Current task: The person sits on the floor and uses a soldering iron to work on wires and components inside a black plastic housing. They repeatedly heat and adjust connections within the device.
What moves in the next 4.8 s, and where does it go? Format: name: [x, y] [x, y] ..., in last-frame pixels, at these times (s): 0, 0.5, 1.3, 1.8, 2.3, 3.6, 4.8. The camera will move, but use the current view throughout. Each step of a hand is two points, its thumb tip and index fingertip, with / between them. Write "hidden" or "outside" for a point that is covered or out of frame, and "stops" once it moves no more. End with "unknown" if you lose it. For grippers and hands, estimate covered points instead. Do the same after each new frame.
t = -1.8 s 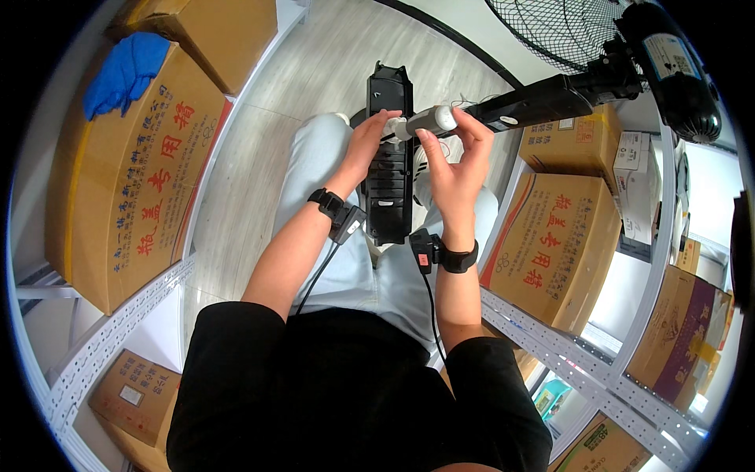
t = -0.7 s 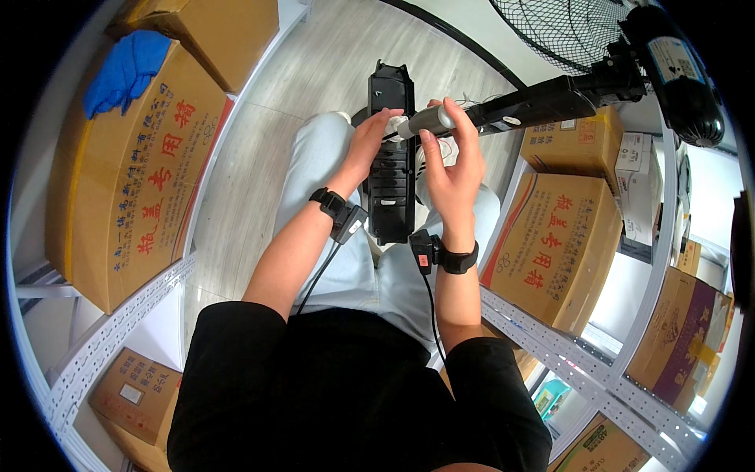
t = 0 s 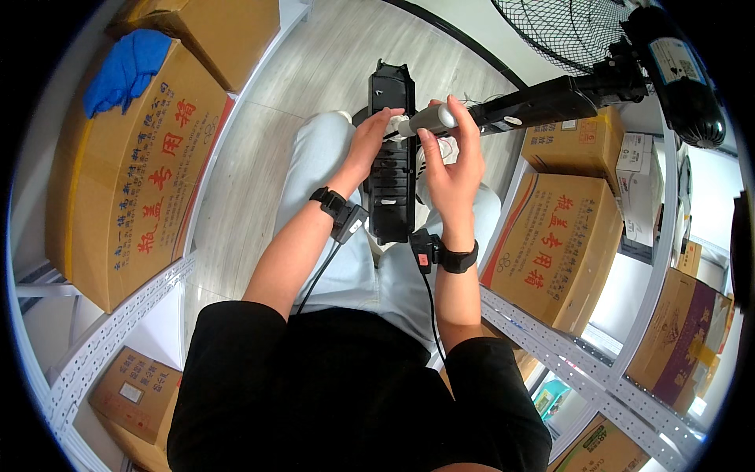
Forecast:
grey-handled screwdriver: [422, 122] [420, 123] [428, 125] [464, 122] [459, 121] [454, 121] [453, 112]
left hand: [385, 108]/[404, 112] [385, 108]/[404, 112] [386, 108]/[405, 112] [389, 110]/[403, 109] [395, 119]/[401, 107] stops
right hand: [420, 132]/[444, 100] [418, 134]/[444, 98] [426, 134]/[454, 104] [467, 128]/[505, 110] [458, 129]/[497, 110] [456, 130]/[489, 110] [458, 118]/[475, 93]

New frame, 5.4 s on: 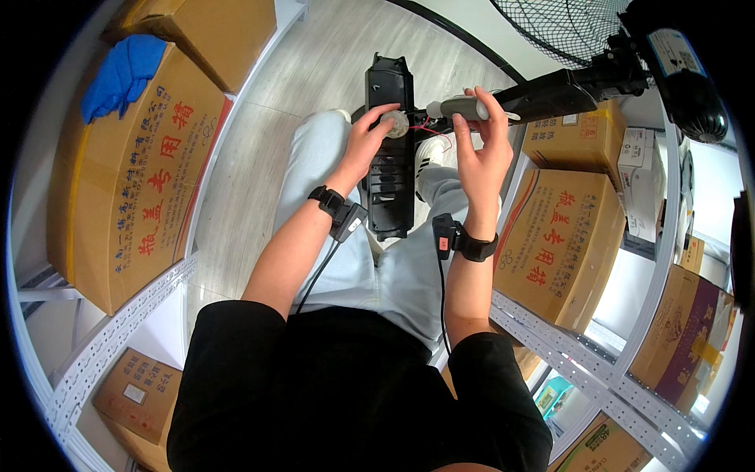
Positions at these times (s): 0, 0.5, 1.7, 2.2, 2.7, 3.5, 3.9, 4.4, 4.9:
grey-handled screwdriver: [452, 109] [466, 116] [430, 132] [431, 134] [414, 139] [427, 138] [520, 166] [441, 140] [437, 133]
black plastic housing with white timer: [390, 146] [391, 147] [391, 147] [391, 147] [390, 148] [390, 147] [382, 136] [374, 127] [371, 129]
left hand: [393, 120]/[400, 107] [394, 122]/[403, 108] [372, 102]/[400, 108] [374, 101]/[399, 107] [375, 102]/[400, 108] [376, 103]/[400, 109] [360, 95]/[379, 91] [358, 100]/[364, 81] [358, 99]/[357, 78]
right hand: [455, 116]/[474, 91] [474, 122]/[498, 100] [436, 140]/[453, 114] [435, 143]/[453, 117] [423, 159]/[415, 133] [431, 152]/[449, 121] [551, 162]/[556, 151] [427, 133]/[432, 135] [422, 126]/[439, 119]

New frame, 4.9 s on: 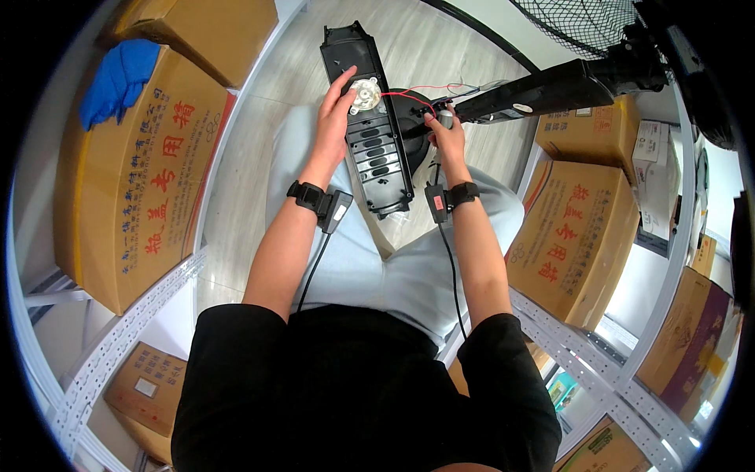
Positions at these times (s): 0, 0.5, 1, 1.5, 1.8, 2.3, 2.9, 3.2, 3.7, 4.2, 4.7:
grey-handled screwdriver: [444, 122] [444, 119] [456, 147] [457, 166] [451, 168] [445, 169] [463, 173] [468, 173] [444, 168] [428, 148] [420, 150]
black plastic housing with white timer: [370, 120] [368, 120] [367, 121] [374, 122] [380, 123] [392, 122] [382, 115] [376, 112] [385, 118] [392, 117] [391, 110]
black switch block with coloured wires: [422, 113] [418, 128] [438, 142] [455, 173] [451, 174] [448, 177] [474, 184] [482, 186] [444, 177] [415, 165] [422, 146]
left hand: [354, 90]/[354, 68] [355, 89]/[329, 71] [358, 95]/[357, 84] [365, 105]/[370, 97] [380, 117]/[374, 96] [397, 127]/[393, 102] [387, 121]/[380, 97] [381, 114]/[373, 92] [387, 123]/[382, 94] [397, 133]/[392, 94] [392, 133]/[389, 91]
right hand: [427, 115]/[446, 107] [423, 109]/[431, 117] [440, 129]/[447, 130] [448, 156]/[455, 156] [436, 162]/[444, 158] [425, 163]/[437, 161] [460, 169]/[463, 166] [463, 167]/[467, 166] [425, 164]/[435, 160] [405, 152]/[415, 150] [402, 155]/[424, 136]

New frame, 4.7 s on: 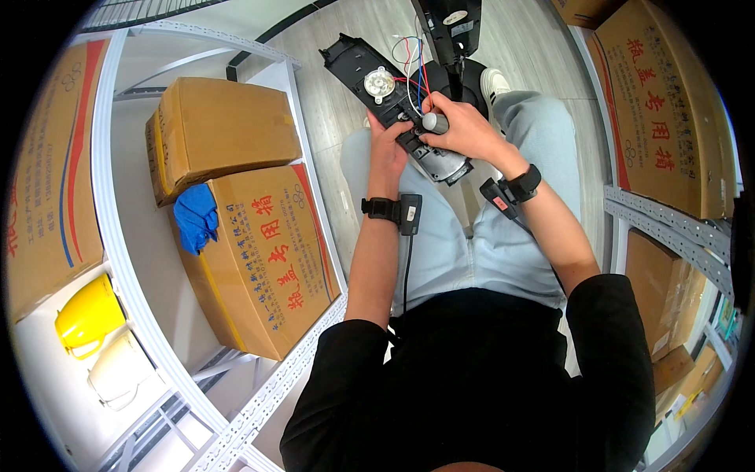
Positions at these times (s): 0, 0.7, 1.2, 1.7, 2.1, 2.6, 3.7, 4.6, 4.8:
grey-handled screwdriver: [435, 124] [435, 120] [457, 100] [457, 100] [504, 80] [410, 65] [490, 102] [471, 104] [471, 103]
left hand: [410, 124]/[382, 93] [407, 125]/[390, 95] [400, 114]/[390, 94] [404, 114]/[389, 97] [409, 115]/[389, 97] [409, 113]/[388, 97] [409, 114]/[352, 90] [402, 106]/[391, 100] [398, 104]/[391, 100]
right hand: [423, 139]/[430, 110] [424, 136]/[425, 109] [435, 110]/[443, 93] [432, 106]/[440, 97] [469, 76]/[483, 69] [404, 79]/[409, 54] [487, 99]/[487, 84] [479, 100]/[478, 87] [478, 99]/[477, 86]

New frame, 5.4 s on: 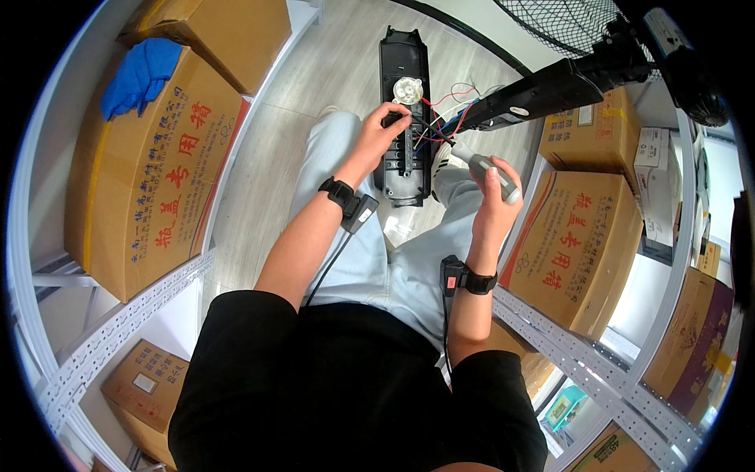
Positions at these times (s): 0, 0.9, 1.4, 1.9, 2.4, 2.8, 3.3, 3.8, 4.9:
grey-handled screwdriver: [480, 166] [480, 152] [474, 149] [464, 146] [458, 143] [458, 142] [453, 141] [452, 134] [439, 127]
right hand: [490, 168]/[491, 159] [483, 157]/[497, 146] [472, 153]/[489, 143] [459, 150]/[477, 138] [452, 146]/[472, 135] [451, 145]/[473, 136] [445, 146]/[466, 134] [442, 133]/[478, 112] [437, 139]/[451, 113]

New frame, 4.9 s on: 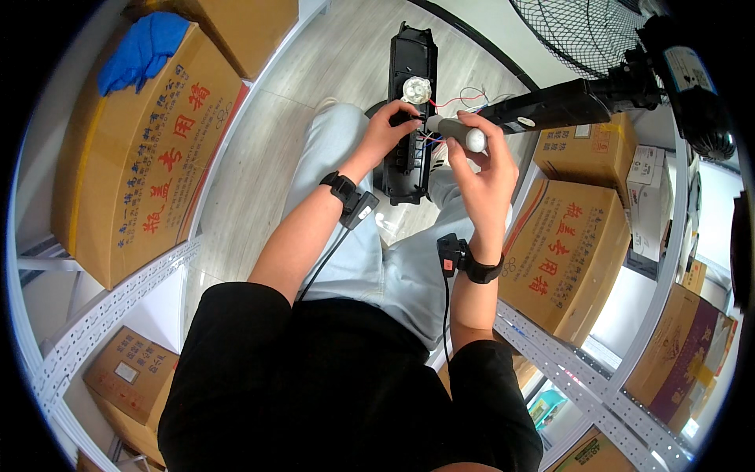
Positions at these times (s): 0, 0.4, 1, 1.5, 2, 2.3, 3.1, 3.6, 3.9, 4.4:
right hand: [446, 141]/[463, 117] [457, 135]/[482, 114] [455, 139]/[481, 114] [456, 139]/[482, 117] [455, 144]/[465, 121] [456, 141]/[472, 119] [448, 150]/[468, 122] [456, 140]/[478, 119] [458, 143]/[472, 120] [459, 140]/[481, 118]

